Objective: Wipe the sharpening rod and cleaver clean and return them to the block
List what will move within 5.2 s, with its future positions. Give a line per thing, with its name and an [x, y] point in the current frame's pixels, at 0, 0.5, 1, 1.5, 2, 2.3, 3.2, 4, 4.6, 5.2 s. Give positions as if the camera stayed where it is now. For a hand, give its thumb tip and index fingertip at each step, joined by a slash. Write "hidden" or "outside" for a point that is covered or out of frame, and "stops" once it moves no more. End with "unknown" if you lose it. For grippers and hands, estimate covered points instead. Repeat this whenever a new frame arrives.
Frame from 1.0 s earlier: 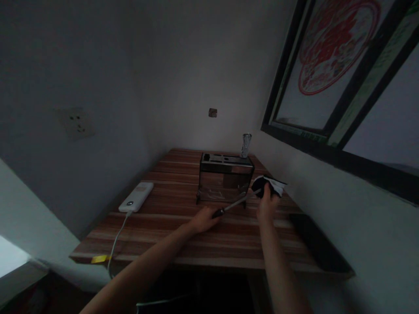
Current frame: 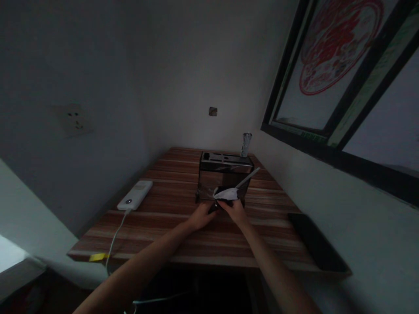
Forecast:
sharpening rod with black handle: [237, 187] [237, 186] [239, 186] [237, 196] [237, 201] [236, 195] [237, 189] [236, 196] [237, 201] [235, 191]
black and white cloth: [227, 194] [226, 194] [231, 191] [257, 185] [269, 186] [244, 187] [227, 194] [250, 186] [270, 187] [233, 192]
left hand: [218, 211]/[219, 209] [218, 211]/[220, 208] [219, 210]/[221, 208] [221, 213]/[222, 213] [220, 217]/[221, 217] [220, 214]/[220, 215] [219, 211]/[222, 209] [221, 213]/[221, 215] [220, 217]/[220, 219] [219, 212]/[219, 214]
right hand: [219, 200]/[220, 196] [218, 202]/[218, 197] [224, 196]/[223, 191] [254, 184]/[253, 181] [268, 184]/[268, 181] [243, 187]/[242, 185] [219, 202]/[219, 197] [246, 186]/[246, 183] [269, 185]/[270, 181] [226, 195]/[226, 191]

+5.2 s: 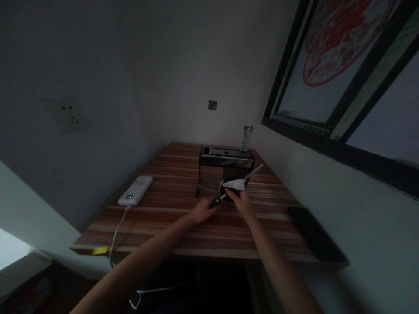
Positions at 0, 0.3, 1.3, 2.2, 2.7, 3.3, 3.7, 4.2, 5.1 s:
sharpening rod with black handle: [236, 186] [237, 183] [234, 189] [236, 195] [235, 186] [236, 183] [234, 187] [235, 190] [239, 201]
black and white cloth: [234, 187] [227, 190] [242, 183] [236, 185] [233, 186] [227, 189] [237, 184] [254, 179] [279, 185]
right hand: [226, 190]/[226, 186] [219, 197]/[219, 191] [237, 183]/[236, 179] unknown

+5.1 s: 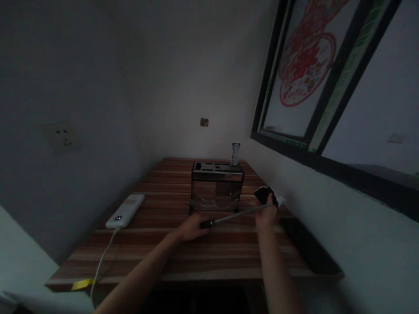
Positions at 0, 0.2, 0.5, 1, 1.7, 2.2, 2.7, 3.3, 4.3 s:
sharpening rod with black handle: [232, 215] [231, 211] [222, 193] [185, 166] [197, 140] [200, 122] [216, 135] [220, 141] [218, 173]
black and white cloth: [268, 196] [261, 199] [249, 204] [233, 221] [239, 221] stops
left hand: [209, 229]/[211, 229] [209, 226]/[212, 226] [209, 215]/[206, 219] [176, 195]/[173, 194] [170, 143]/[166, 140] [199, 103]/[191, 100] [214, 115]/[210, 109] [216, 120]/[218, 118] [215, 163]/[217, 161]

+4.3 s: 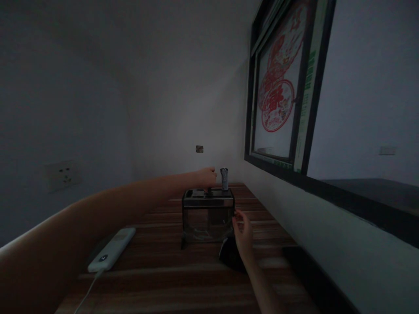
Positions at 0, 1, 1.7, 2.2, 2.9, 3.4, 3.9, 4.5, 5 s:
steel cleaver with patterned handle: [223, 198] [223, 198] [223, 198] [223, 198] [223, 199] [226, 201] [225, 198] [222, 171] [233, 142]
left hand: [206, 189]/[208, 187] [209, 189]/[212, 190] [177, 186]/[180, 186] [182, 222]/[183, 219] stops
right hand: [234, 218]/[235, 212] [235, 219]/[236, 212] [236, 219]/[236, 213] [237, 190]/[232, 186] [221, 188]/[226, 193] [227, 189]/[228, 192] [224, 186]/[226, 187] [225, 160]/[227, 162] [245, 127]/[249, 130]

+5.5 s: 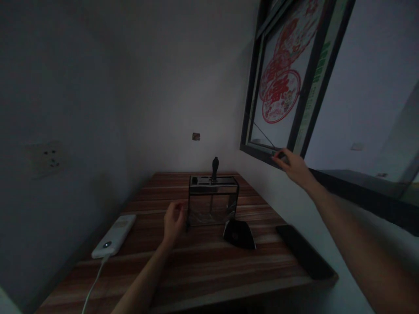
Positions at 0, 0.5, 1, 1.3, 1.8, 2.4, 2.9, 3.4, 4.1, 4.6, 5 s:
black and white cloth: [239, 234] [241, 232] [241, 233] [240, 232] [198, 237] [167, 209] [209, 214] [209, 221] [214, 224] stops
steel cleaver with patterned handle: [268, 140] [265, 218] [261, 225] [259, 224] [235, 218] [209, 217] [209, 214] [211, 212] [211, 209] [208, 209] [207, 209]
left hand: [183, 208]/[184, 205] [228, 247]/[237, 242] [234, 240]/[242, 238] [234, 239]/[238, 238] [186, 234]/[189, 227] [168, 216]/[163, 211] [216, 232]/[219, 217] [197, 236]/[214, 227] [210, 241]/[222, 224] [211, 243]/[221, 230] [210, 246]/[224, 229]
right hand: [272, 158]/[275, 159] [266, 236]/[264, 250] [262, 242]/[264, 260] [259, 241]/[261, 260] [239, 237]/[240, 251] [213, 233]/[217, 243] [215, 233]/[216, 241] [215, 233]/[220, 244] [214, 239]/[218, 239] [215, 237]/[215, 231] [215, 236]/[214, 234]

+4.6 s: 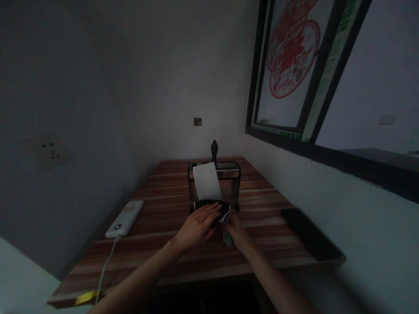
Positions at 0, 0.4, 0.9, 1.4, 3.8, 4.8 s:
black and white cloth: [212, 211] [213, 211] [212, 211] hidden [213, 205] [208, 192]

